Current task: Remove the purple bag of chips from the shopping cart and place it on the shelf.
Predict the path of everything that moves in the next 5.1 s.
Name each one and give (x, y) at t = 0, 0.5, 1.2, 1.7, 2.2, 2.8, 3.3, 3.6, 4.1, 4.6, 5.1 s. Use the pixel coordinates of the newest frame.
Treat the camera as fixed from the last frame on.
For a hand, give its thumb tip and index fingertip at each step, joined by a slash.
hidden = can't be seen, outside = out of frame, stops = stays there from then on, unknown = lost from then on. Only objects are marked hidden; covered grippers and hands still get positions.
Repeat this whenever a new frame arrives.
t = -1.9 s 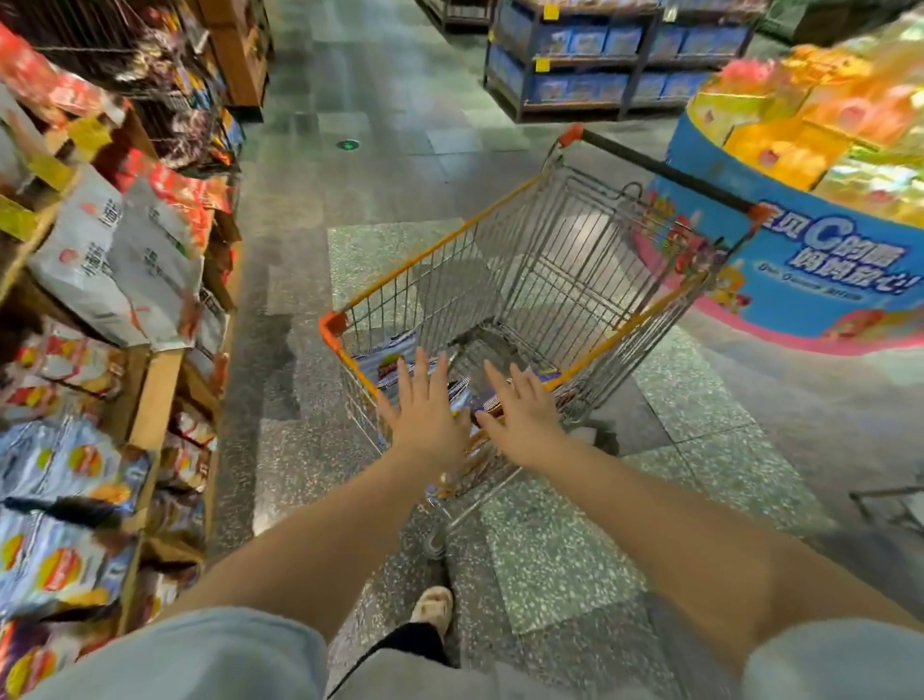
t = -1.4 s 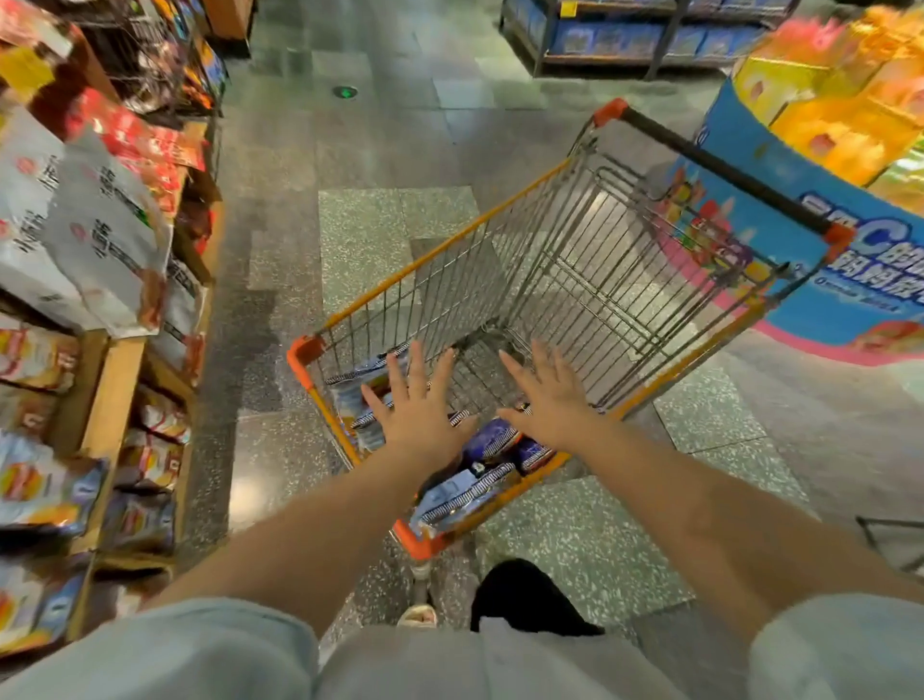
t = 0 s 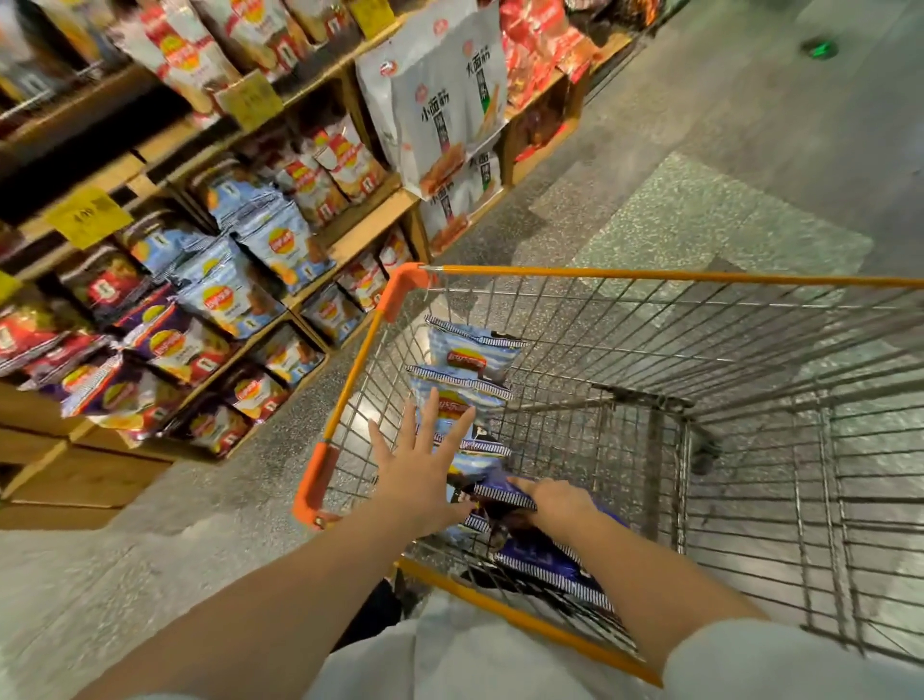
purple Lay's chip bag: (500, 502) (554, 466) (445, 348) (176, 280) outside outside outside outside outside outside outside
left hand: (478, 500)/(467, 407) (481, 468)/(498, 358) (427, 410)/(419, 283) (240, 324)/(184, 278) outside outside outside outside outside outside outside
right hand: (526, 507)/(506, 471) (574, 451)/(570, 421) (468, 317)/(486, 281) (213, 325)/(260, 226) (8, 393)/(39, 321) outside outside outside outside outside outside

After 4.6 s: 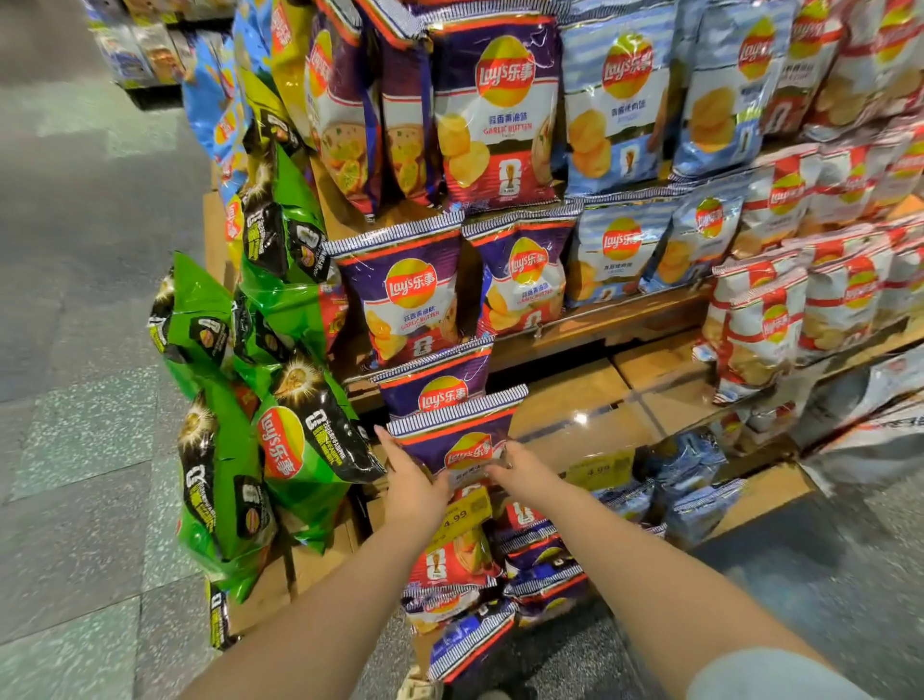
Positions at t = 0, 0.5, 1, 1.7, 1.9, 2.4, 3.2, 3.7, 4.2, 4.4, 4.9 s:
purple Lay's chip bag: (462, 440) (463, 449) (454, 435) (445, 431) stops
left hand: (450, 470)/(375, 426) (466, 500)/(412, 451) (454, 511)/(457, 432) (510, 519)/(499, 436) (539, 540)/(538, 458) outside unknown
right hand: (482, 465)/(488, 459) (497, 485)/(498, 428) (494, 479)/(486, 415) (511, 479)/(524, 438) (557, 517)/(587, 480) outside unknown

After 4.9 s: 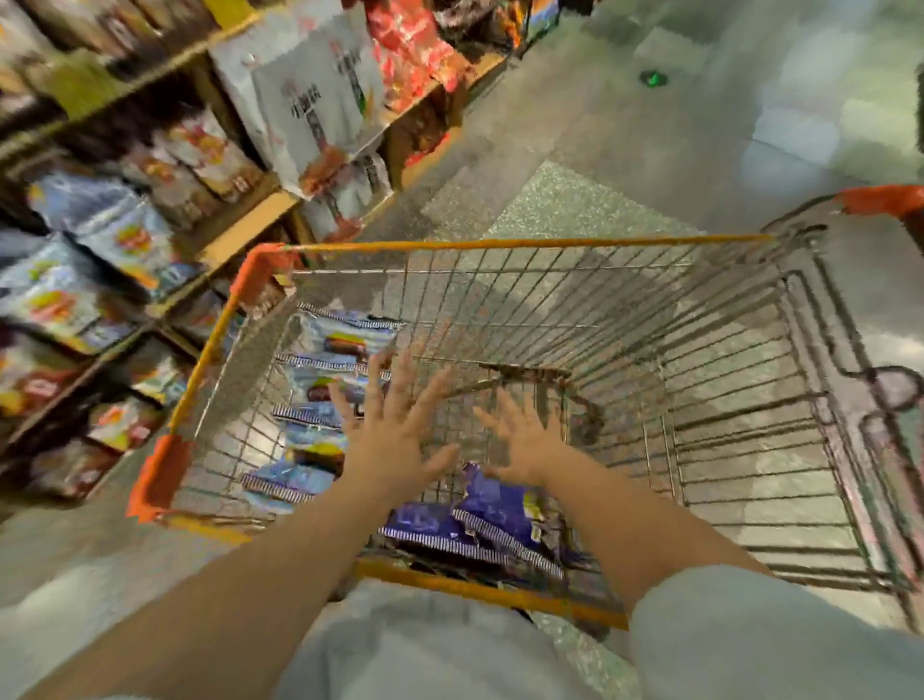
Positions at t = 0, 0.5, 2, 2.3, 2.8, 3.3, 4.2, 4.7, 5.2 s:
purple Lay's chip bag: (505, 515) (505, 515) (504, 431) (453, 360) (242, 299) outside outside outside outside
left hand: (461, 438)/(435, 365) (446, 458)/(430, 382) (465, 445)/(476, 338) (436, 386)/(415, 334) (204, 294)/(108, 253) outside outside outside outside
right hand: (481, 472)/(476, 406) (461, 494)/(489, 461) (489, 368)/(481, 358) (550, 276)/(521, 293) (257, 338)/(289, 257) outside outside outside outside

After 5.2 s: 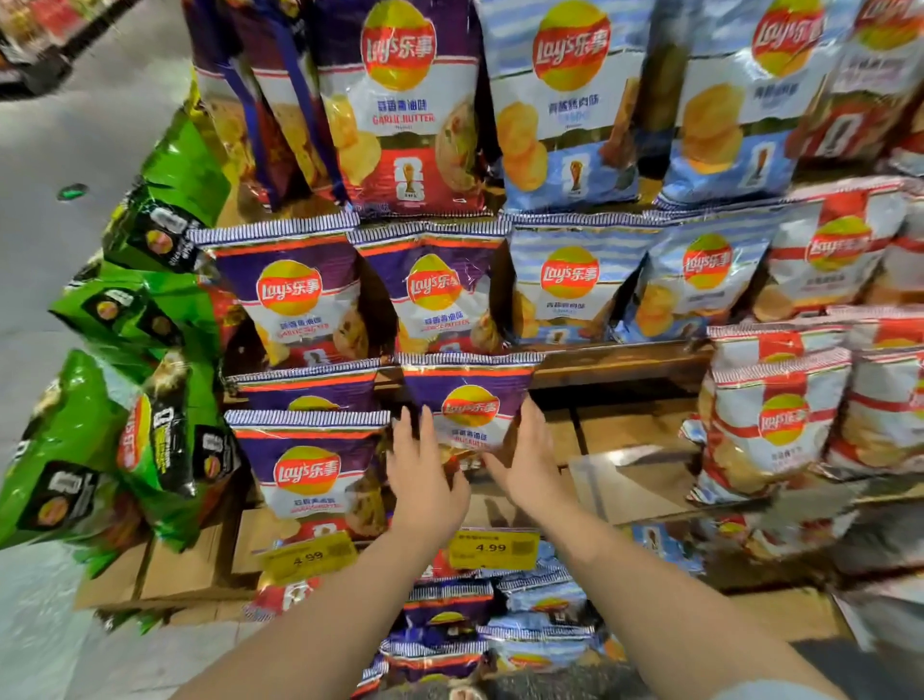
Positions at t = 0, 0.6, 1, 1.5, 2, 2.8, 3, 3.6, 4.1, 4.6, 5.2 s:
left hand: (457, 463)/(422, 403) (459, 476)/(454, 407) (475, 479)/(460, 415) (452, 614)/(456, 517) outside unknown
right hand: (479, 451)/(513, 392) (484, 468)/(482, 406) (477, 466)/(484, 417) (470, 606)/(503, 551) outside unknown

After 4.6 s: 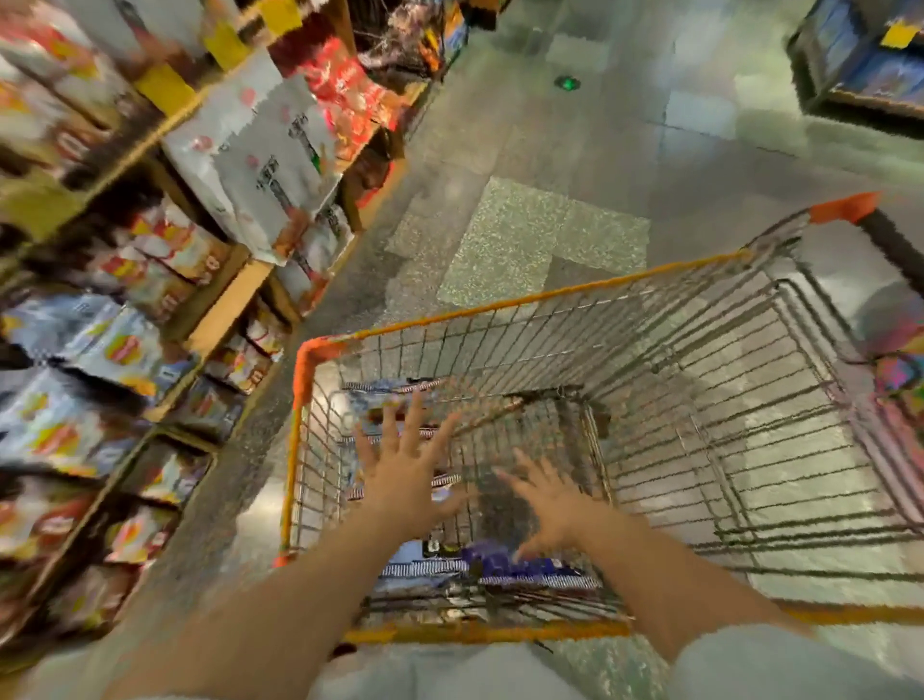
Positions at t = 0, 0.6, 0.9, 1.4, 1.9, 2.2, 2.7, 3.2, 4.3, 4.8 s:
purple Lay's chip bag: (523, 566) (495, 564) (517, 538) (545, 469) (486, 415) (397, 389) (60, 505) outside outside outside
left hand: (471, 488)/(454, 407) (445, 547)/(401, 470) (452, 543)/(420, 460) (499, 524)/(495, 390) (475, 465)/(416, 371) (411, 413)/(330, 360) (104, 515)/outside outside outside outside
right hand: (514, 557)/(496, 464) (526, 560)/(480, 536) (513, 513)/(485, 503) (552, 434)/(535, 423) (534, 393)/(566, 315) (425, 436)/(449, 344) (116, 545)/(119, 424) outside outside outside

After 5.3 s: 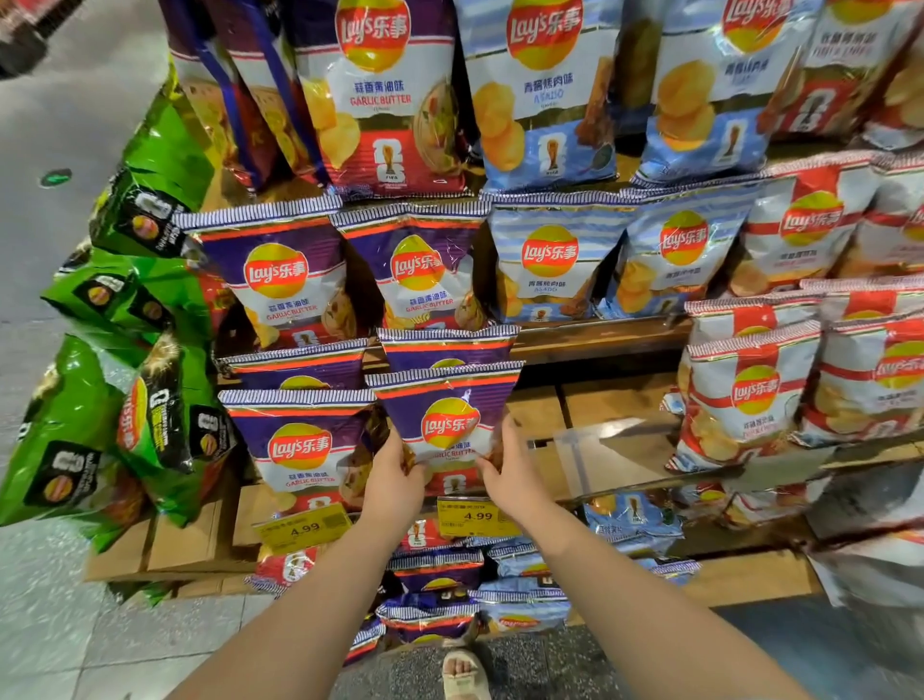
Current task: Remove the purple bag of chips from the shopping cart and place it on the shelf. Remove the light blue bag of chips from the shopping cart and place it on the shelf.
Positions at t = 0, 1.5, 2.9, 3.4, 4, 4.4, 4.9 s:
left hand: (421, 460)/(407, 414) outside/(471, 662) unknown
right hand: (471, 455)/(493, 404) outside unknown

